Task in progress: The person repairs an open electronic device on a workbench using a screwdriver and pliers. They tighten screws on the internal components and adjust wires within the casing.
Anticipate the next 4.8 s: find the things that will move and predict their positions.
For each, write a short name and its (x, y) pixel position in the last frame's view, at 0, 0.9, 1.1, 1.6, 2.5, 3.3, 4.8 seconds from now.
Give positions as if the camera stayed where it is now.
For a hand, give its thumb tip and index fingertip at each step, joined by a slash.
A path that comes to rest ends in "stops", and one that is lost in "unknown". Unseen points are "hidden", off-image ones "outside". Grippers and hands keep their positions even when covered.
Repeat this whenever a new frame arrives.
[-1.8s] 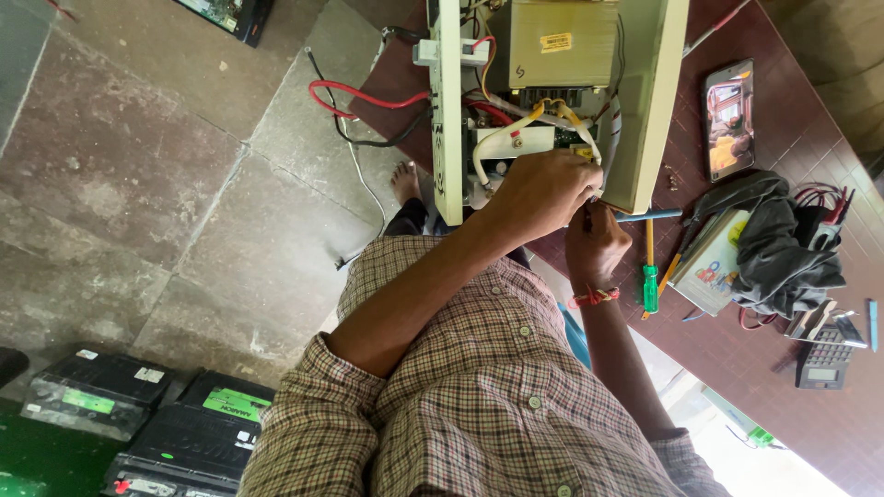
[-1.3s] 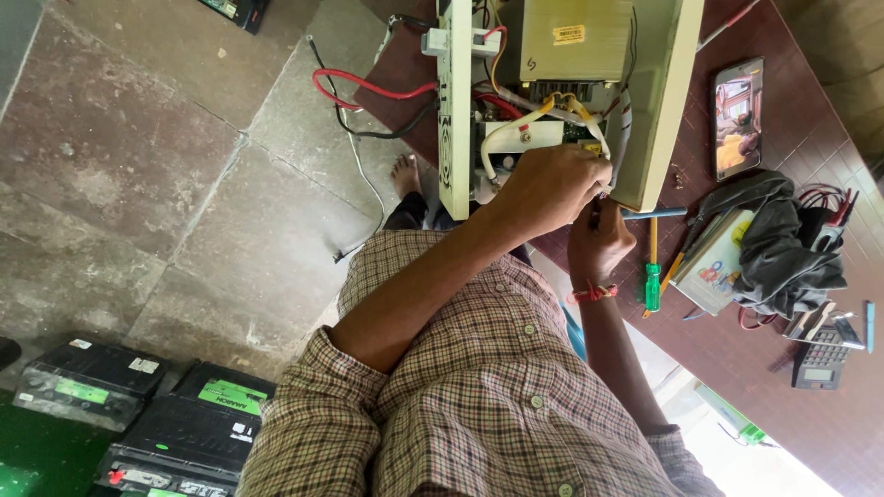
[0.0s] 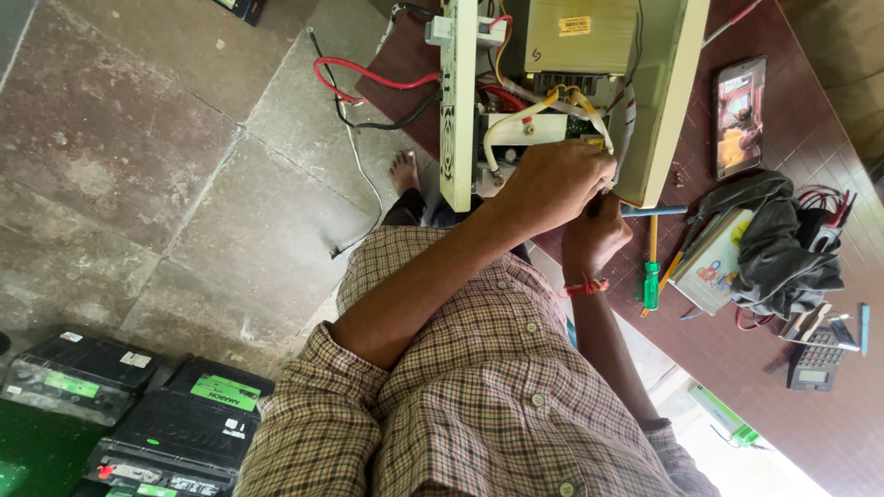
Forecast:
small white wire connector with thin wires: (606, 186) (605, 187) (606, 186) (606, 185) (603, 188) (582, 195) (572, 175)
left hand: (602, 183)/(596, 179) (589, 182)/(598, 179) (587, 183)/(597, 180) (584, 184)/(595, 180) (586, 185)/(594, 181) (566, 209)/(565, 208) (568, 184)/(570, 167)
right hand: (593, 189)/(594, 199) (598, 191)/(596, 189) (597, 190)/(592, 195) (590, 186)/(589, 199) (583, 188)/(590, 201) (586, 194)/(585, 205) (569, 197)/(567, 183)

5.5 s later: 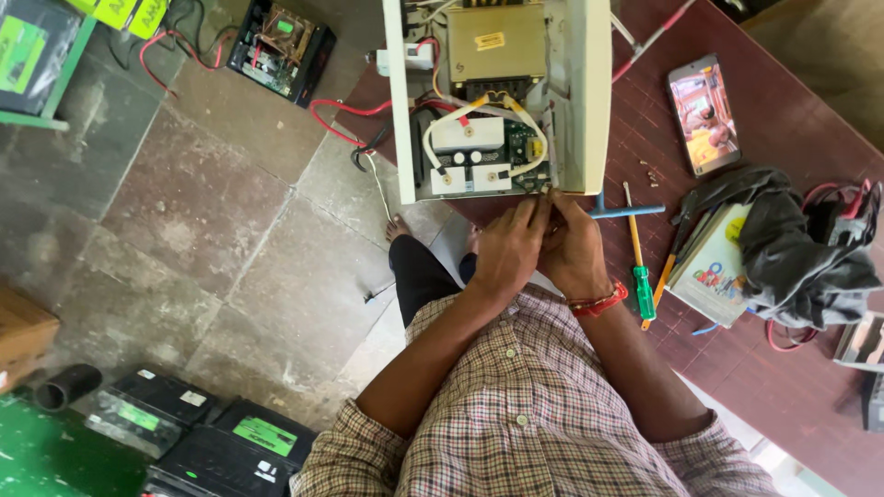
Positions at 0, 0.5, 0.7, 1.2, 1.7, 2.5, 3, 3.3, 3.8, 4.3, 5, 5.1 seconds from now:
left hand: (540, 224)/(542, 196) (534, 197)/(533, 190) (537, 193)/(542, 194) (536, 191)/(541, 196) (532, 192)/(537, 196) (526, 210)/(532, 196) (536, 193)/(539, 180) (533, 188)/(542, 179) (529, 194)/(544, 180) (536, 194)/(548, 183) (524, 207)/(530, 184) (527, 207)/(529, 184)
right hand: (560, 195)/(546, 200) (549, 193)/(543, 193) (549, 196)/(537, 190) (546, 201)/(538, 195) (549, 198)/(549, 198) (550, 198)/(543, 201) (553, 197)/(545, 201) (550, 195)/(545, 200) (552, 196)/(546, 205) (555, 198)/(547, 204) (551, 220)/(551, 205) (547, 220)/(549, 204)

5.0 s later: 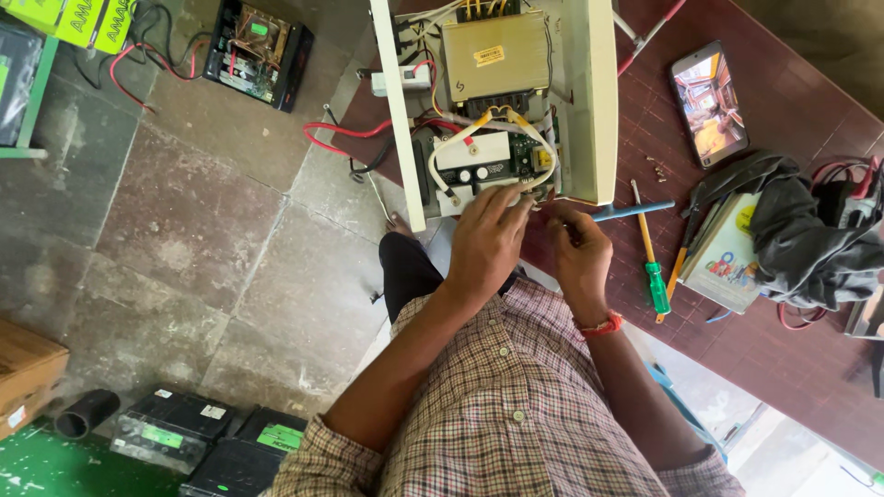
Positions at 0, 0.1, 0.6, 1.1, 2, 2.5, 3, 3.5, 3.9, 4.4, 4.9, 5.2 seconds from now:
small white wire connector with thin wires: (533, 197) (536, 198) (536, 198) (536, 210) (542, 204) (556, 212) (564, 215) (554, 213) (542, 205) (540, 202) (536, 204) (528, 197)
left hand: (526, 216)/(530, 192) (529, 216)/(530, 193) (525, 211)/(526, 200) (533, 218)/(529, 205) (534, 214)/(525, 205) (549, 238)/(547, 218) (562, 257)/(552, 219) (555, 252)/(546, 217) (534, 242)/(532, 201) (525, 229)/(530, 196) (525, 229)/(529, 201) (526, 215)/(524, 192)
right hand: (553, 222)/(552, 206) (549, 221)/(550, 205) (543, 212)/(545, 203) (539, 217)/(537, 209) (551, 208)/(554, 198) (551, 206)/(555, 190) (548, 200)/(555, 191) (546, 200)/(552, 190) (549, 201)/(553, 195) (550, 203)/(555, 204) (550, 206)/(554, 206) (552, 215)/(554, 200)

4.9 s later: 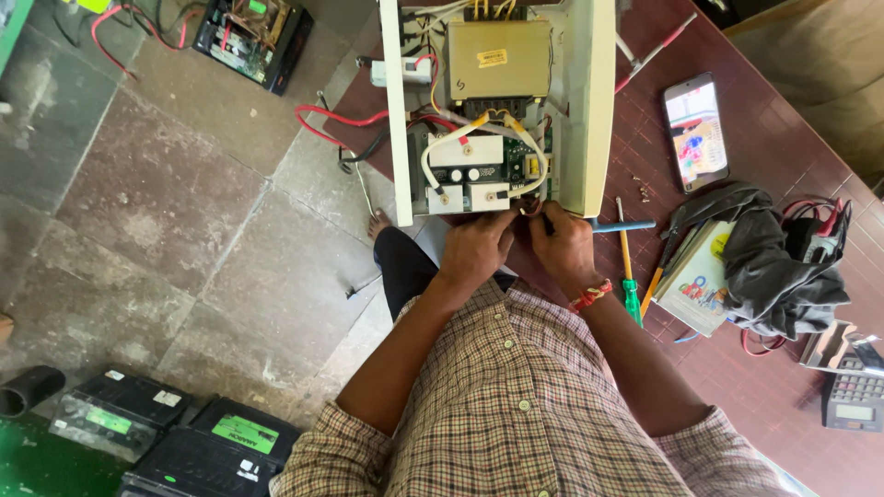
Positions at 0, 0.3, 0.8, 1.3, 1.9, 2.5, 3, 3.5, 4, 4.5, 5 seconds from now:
small white wire connector with thin wires: (522, 210) (516, 201) (512, 199) (513, 201) (518, 203) (508, 202) (509, 202) (515, 195) (512, 194) (511, 194) hidden
left hand: (509, 233)/(516, 206) (512, 219)/(512, 197) (501, 215)/(509, 198) (504, 215)/(512, 195) (507, 225)/(509, 199) (504, 220)/(504, 202) (504, 223)/(500, 212) (506, 197)/(516, 165) (500, 199)/(509, 178) (494, 200)/(503, 184) (509, 200)/(514, 182)
right hand: (535, 214)/(539, 214) (537, 222)/(540, 207) (512, 236)/(520, 203) (518, 229)/(520, 198) (526, 212)/(529, 205) (514, 202)/(520, 207) (515, 200)/(522, 208) (518, 207)/(523, 205) (520, 210)/(522, 204) (518, 207)/(520, 205) (523, 222)/(528, 214)

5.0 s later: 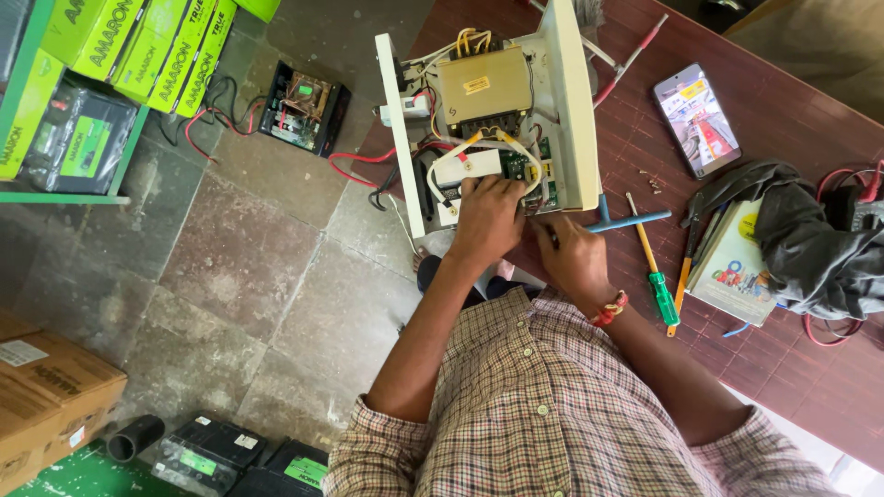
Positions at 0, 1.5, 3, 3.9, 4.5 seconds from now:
left hand: (519, 209)/(521, 192) (521, 208)/(520, 178) (421, 224)/(415, 219) (454, 213)/(426, 185) (469, 214)/(436, 176)
right hand: (537, 228)/(541, 219) (529, 229)/(519, 228) (515, 224)/(516, 209) (517, 233)/(516, 207) (526, 233)/(526, 210)

